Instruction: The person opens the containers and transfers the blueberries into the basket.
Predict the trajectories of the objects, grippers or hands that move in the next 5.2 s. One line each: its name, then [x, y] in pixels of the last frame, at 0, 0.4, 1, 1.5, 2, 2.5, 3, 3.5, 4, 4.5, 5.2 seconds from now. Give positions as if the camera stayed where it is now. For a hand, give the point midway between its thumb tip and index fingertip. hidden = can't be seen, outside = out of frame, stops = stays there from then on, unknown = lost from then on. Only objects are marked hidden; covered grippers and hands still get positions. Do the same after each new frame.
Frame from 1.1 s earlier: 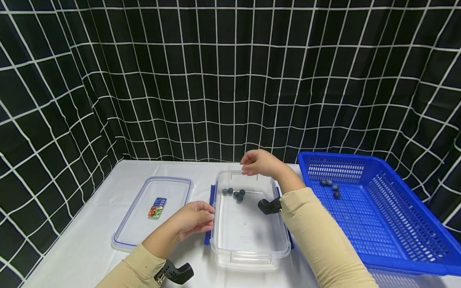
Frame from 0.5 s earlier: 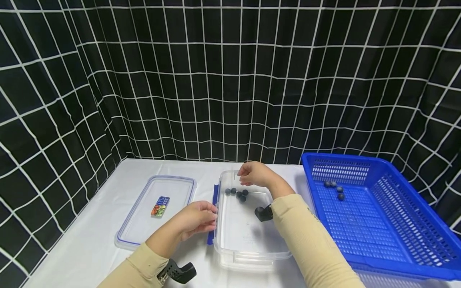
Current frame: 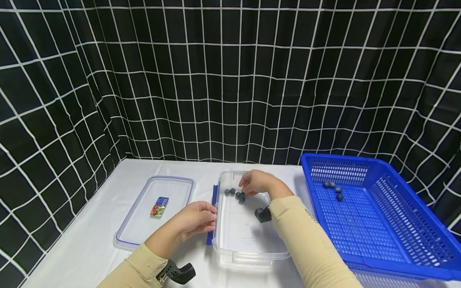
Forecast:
dark blueberry: [242, 199] [242, 199] [240, 202] [237, 198] [243, 221] [243, 221] [244, 221] [238, 212] [236, 207] [226, 212] [224, 211]
right hand: [252, 185] [251, 191] [250, 196] [248, 193] [247, 194] [251, 203] [251, 212] [249, 205] [248, 202] [246, 196] [238, 205]

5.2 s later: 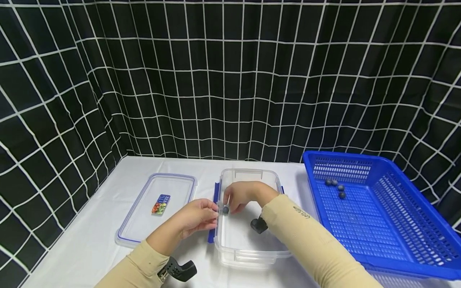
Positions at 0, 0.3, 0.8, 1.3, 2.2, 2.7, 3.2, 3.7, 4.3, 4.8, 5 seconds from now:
dark blueberry: [225, 210] [224, 208] [224, 193] [237, 171] [328, 162] [344, 177] [322, 183] [322, 183] hidden hidden hidden
right hand: [240, 203] [238, 203] [236, 188] [247, 170] [329, 160] [344, 171] [347, 170] [325, 151] [271, 153] [243, 169] [242, 175]

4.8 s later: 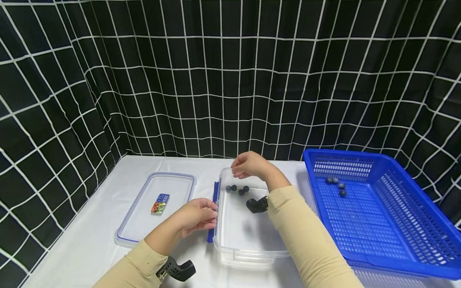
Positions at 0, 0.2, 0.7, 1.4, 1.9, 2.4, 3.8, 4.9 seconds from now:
right hand: [243, 167] [242, 174] [243, 182] [244, 188] [240, 189] stops

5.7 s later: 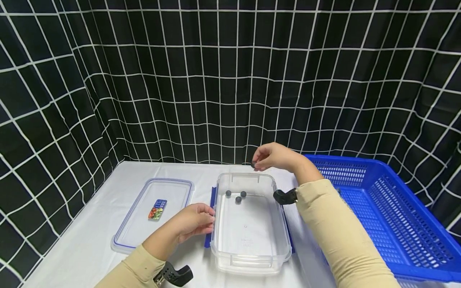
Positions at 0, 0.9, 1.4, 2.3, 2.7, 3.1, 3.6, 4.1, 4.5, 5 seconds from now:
dark blueberry: [254, 165] [340, 169] [352, 175] [364, 193] stops
right hand: [263, 163] [340, 165] [351, 172] [348, 160] [322, 146] [286, 147] [249, 162] [236, 174] [241, 184] [239, 190]

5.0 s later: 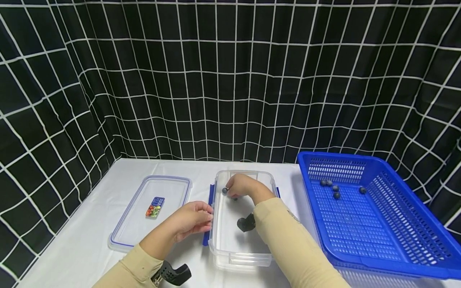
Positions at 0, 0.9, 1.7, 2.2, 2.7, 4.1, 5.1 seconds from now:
dark blueberry: [225, 190] [221, 189] [229, 172] [280, 149] [326, 152] [334, 183] [334, 183]
right hand: [238, 187] [232, 186] [241, 169] [286, 150] [327, 150] [354, 171] [297, 145]

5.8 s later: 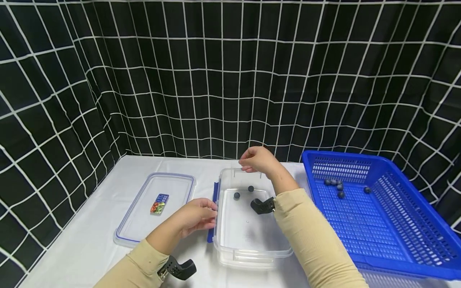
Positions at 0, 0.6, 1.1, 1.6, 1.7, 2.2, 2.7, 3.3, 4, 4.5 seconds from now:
dark blueberry: [236, 195] [236, 195] [236, 196] [226, 197] [225, 197] [223, 188] [227, 177] [263, 154] [338, 156] [360, 170]
right hand: [250, 160] [243, 178] [246, 188] [239, 193] [238, 193] [236, 186] [238, 176] [271, 155] [337, 155] [358, 167]

